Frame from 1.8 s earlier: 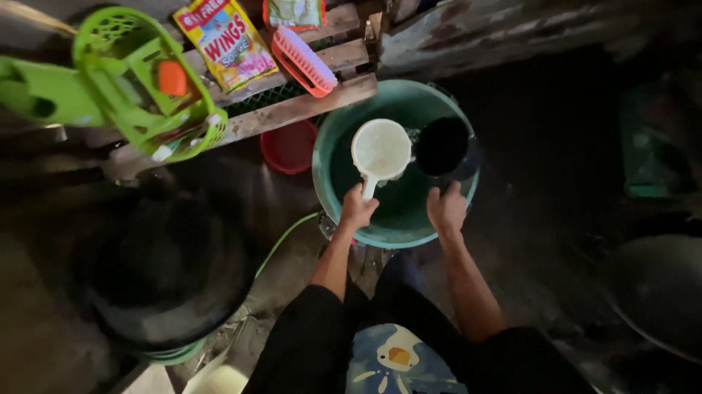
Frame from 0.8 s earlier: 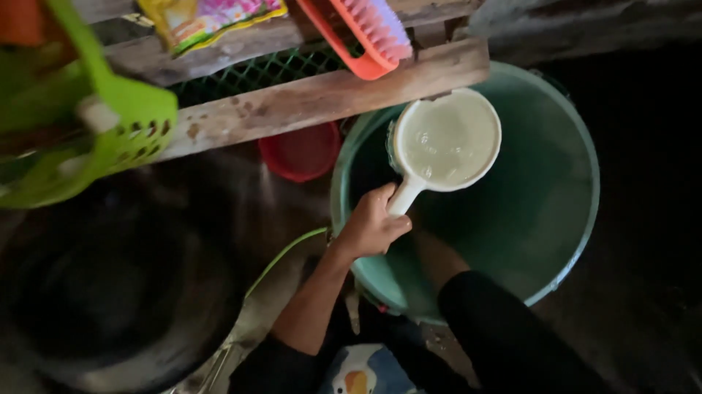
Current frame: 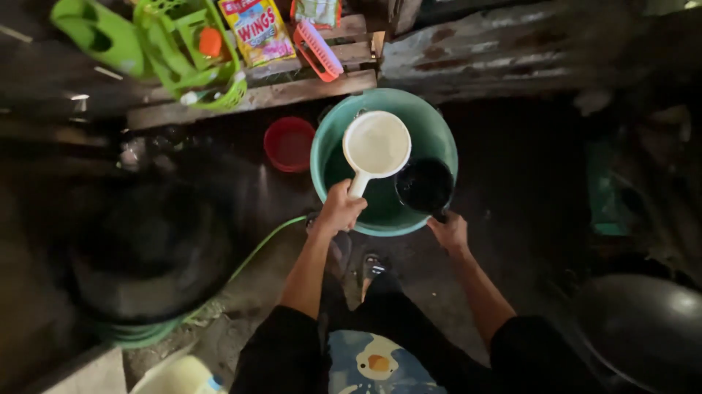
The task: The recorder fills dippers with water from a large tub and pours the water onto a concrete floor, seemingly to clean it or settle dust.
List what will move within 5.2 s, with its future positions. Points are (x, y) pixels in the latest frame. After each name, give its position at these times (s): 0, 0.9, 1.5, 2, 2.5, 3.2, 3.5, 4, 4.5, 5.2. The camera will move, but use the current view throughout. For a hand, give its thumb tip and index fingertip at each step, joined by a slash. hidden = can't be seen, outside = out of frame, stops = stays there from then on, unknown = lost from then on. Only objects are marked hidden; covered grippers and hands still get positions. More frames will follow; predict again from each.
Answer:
white plastic dipper: (376, 146) (205, 385) outside outside outside outside outside outside outside outside
black plastic dipper: (424, 186) (263, 309) outside outside outside outside outside outside outside outside
left hand: (365, 202)/(359, 196) outside outside outside outside outside outside outside outside outside
right hand: (428, 217)/(435, 218) (306, 329)/(315, 327) outside outside outside outside outside outside outside outside

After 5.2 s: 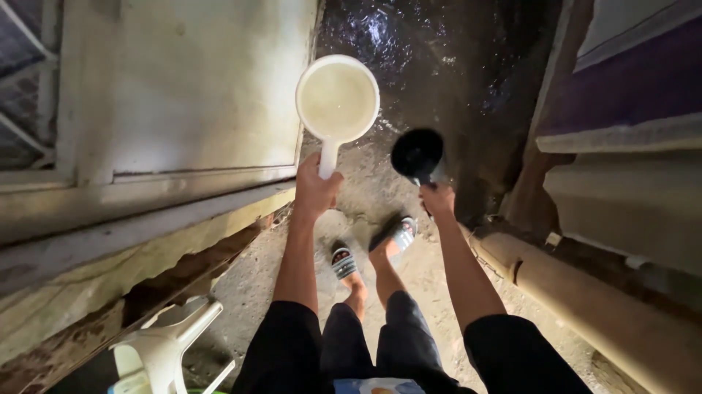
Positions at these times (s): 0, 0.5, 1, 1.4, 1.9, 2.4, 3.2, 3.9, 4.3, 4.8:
white plastic dipper: (337, 102) (337, 129) (347, 140) (397, 142) (490, 93) (513, 2) outside outside outside outside
black plastic dipper: (419, 156) (420, 188) (471, 204) (438, 194) (419, 135) (450, 23) outside outside outside outside
left hand: (339, 173)/(335, 163) (336, 198)/(334, 191) (343, 210)/(342, 202) (387, 218)/(384, 210) (469, 164)/(467, 174) (490, 50)/(498, 71) outside outside outside outside
right hand: (421, 186)/(423, 190) (404, 228)/(412, 220) (441, 246)/(459, 234) (432, 211)/(435, 225) (486, 126)/(444, 153) (500, 41)/(482, 52) outside outside outside outside

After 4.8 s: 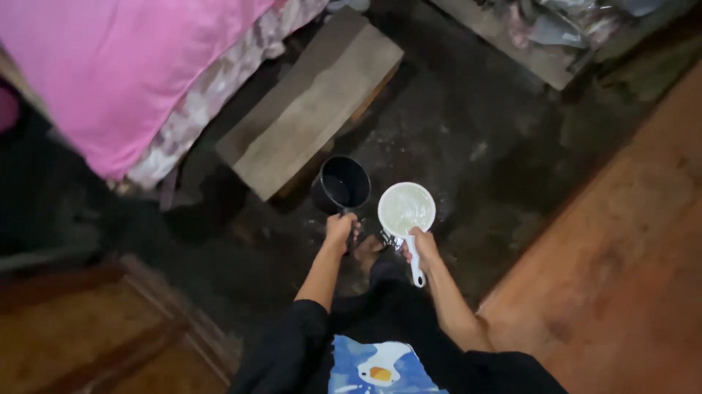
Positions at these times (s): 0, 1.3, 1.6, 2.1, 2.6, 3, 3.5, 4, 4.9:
white plastic dipper: (407, 212) (366, 101) (370, 88) (373, 78) (375, 65) (373, 60) (367, 45) (368, 47) (351, 72)
black plastic dipper: (341, 185) (318, 97) (318, 92) (313, 98) (309, 103) (310, 104) (305, 101) (306, 112) (297, 132)
left hand: (356, 218)/(357, 218) (322, 114)/(322, 124) (321, 108)/(321, 118) (317, 114)/(319, 123) (314, 117)/(316, 125) (315, 119)/(317, 129) (309, 116)/(312, 124) (312, 127)/(315, 135) (311, 142)/(315, 150)
right hand: (411, 230)/(404, 237) (367, 109)/(364, 115) (370, 94)/(367, 98) (370, 83)/(370, 87) (374, 69)/(374, 73) (370, 66)/(372, 66) (369, 56)/(369, 59) (368, 61)/(372, 62) (356, 93)/(361, 88)

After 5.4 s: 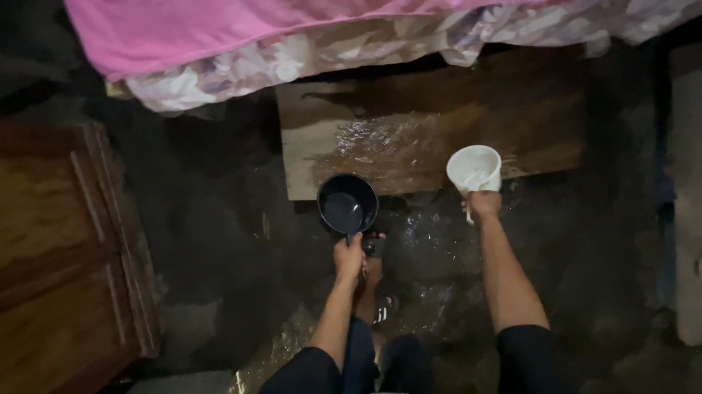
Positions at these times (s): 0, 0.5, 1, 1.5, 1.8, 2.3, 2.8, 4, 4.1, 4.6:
white plastic dipper: (474, 172) (428, 134) (436, 164) (378, 168) (410, 200) (500, 356) outside outside outside outside
black plastic dipper: (348, 204) (322, 217) (323, 220) (286, 241) (286, 250) (392, 303) outside outside outside outside
left hand: (360, 233)/(361, 243) (338, 243)/(342, 254) (338, 247)/(342, 257) (313, 256)/(323, 266) (311, 270)/(320, 276) (388, 355)/(390, 353) outside outside outside outside
right hand: (469, 194)/(467, 194) (404, 177)/(425, 157) (413, 196)/(428, 184) (380, 226)/(379, 207) (399, 249)/(408, 233) (480, 382)/(492, 377) outside outside outside outside

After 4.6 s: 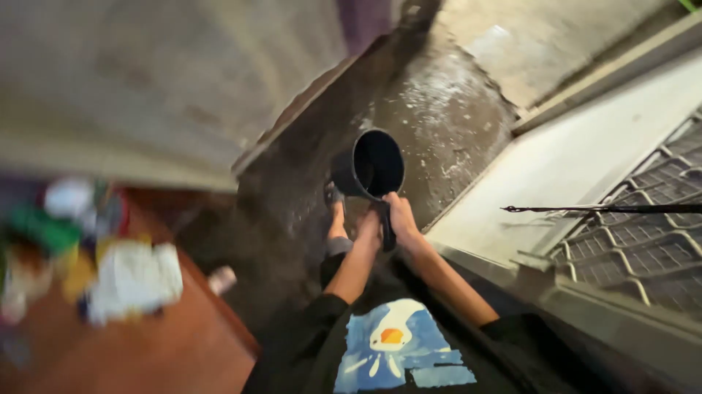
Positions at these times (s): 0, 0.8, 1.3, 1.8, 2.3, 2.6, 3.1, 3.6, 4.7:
white plastic dipper: (404, 185) outside outside outside outside outside outside outside outside
black plastic dipper: (369, 165) (552, 20) outside outside outside outside outside outside hidden
left hand: (378, 201)/(378, 197) (465, 12)/(465, 13) outside outside outside outside outside outside outside
right hand: (389, 194)/(380, 207) (533, 40)/(516, 46) outside outside outside outside outside outside outside

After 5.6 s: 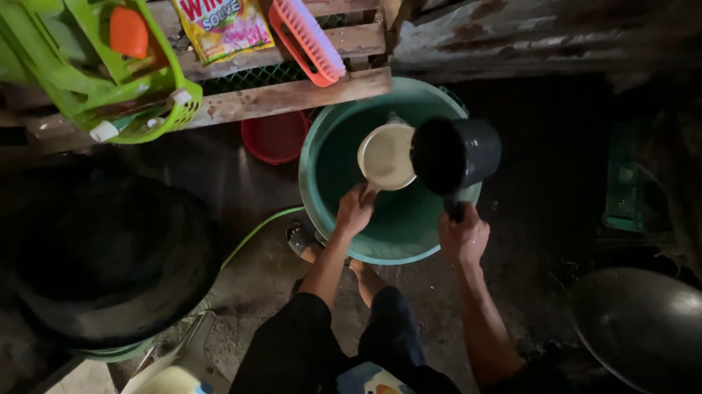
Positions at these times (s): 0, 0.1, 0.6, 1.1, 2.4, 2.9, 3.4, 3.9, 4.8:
white plastic dipper: (387, 158) (382, 151) (373, 152) (360, 134) (372, 175) (363, 154) (352, 147) (341, 166) (339, 164)
black plastic dipper: (454, 155) (452, 150) (428, 150) (399, 166) hidden (389, 178) (420, 132) (417, 138) (430, 140)
left hand: (373, 190)/(372, 190) (369, 185)/(369, 185) (363, 180)/(362, 181) (350, 163)/(349, 167) (359, 204)/(358, 208) (351, 187)/(354, 191) (342, 184)/(344, 190) (336, 208)/(335, 208) (334, 204)/(335, 209)
right hand: (448, 210)/(454, 212) (444, 207)/(448, 206) (424, 201)/(429, 199) (392, 197)/(405, 188) (360, 195)/(360, 188) (392, 182)/(391, 184) (427, 171)/(426, 180) (452, 191)/(446, 189) (449, 182)/(446, 192)

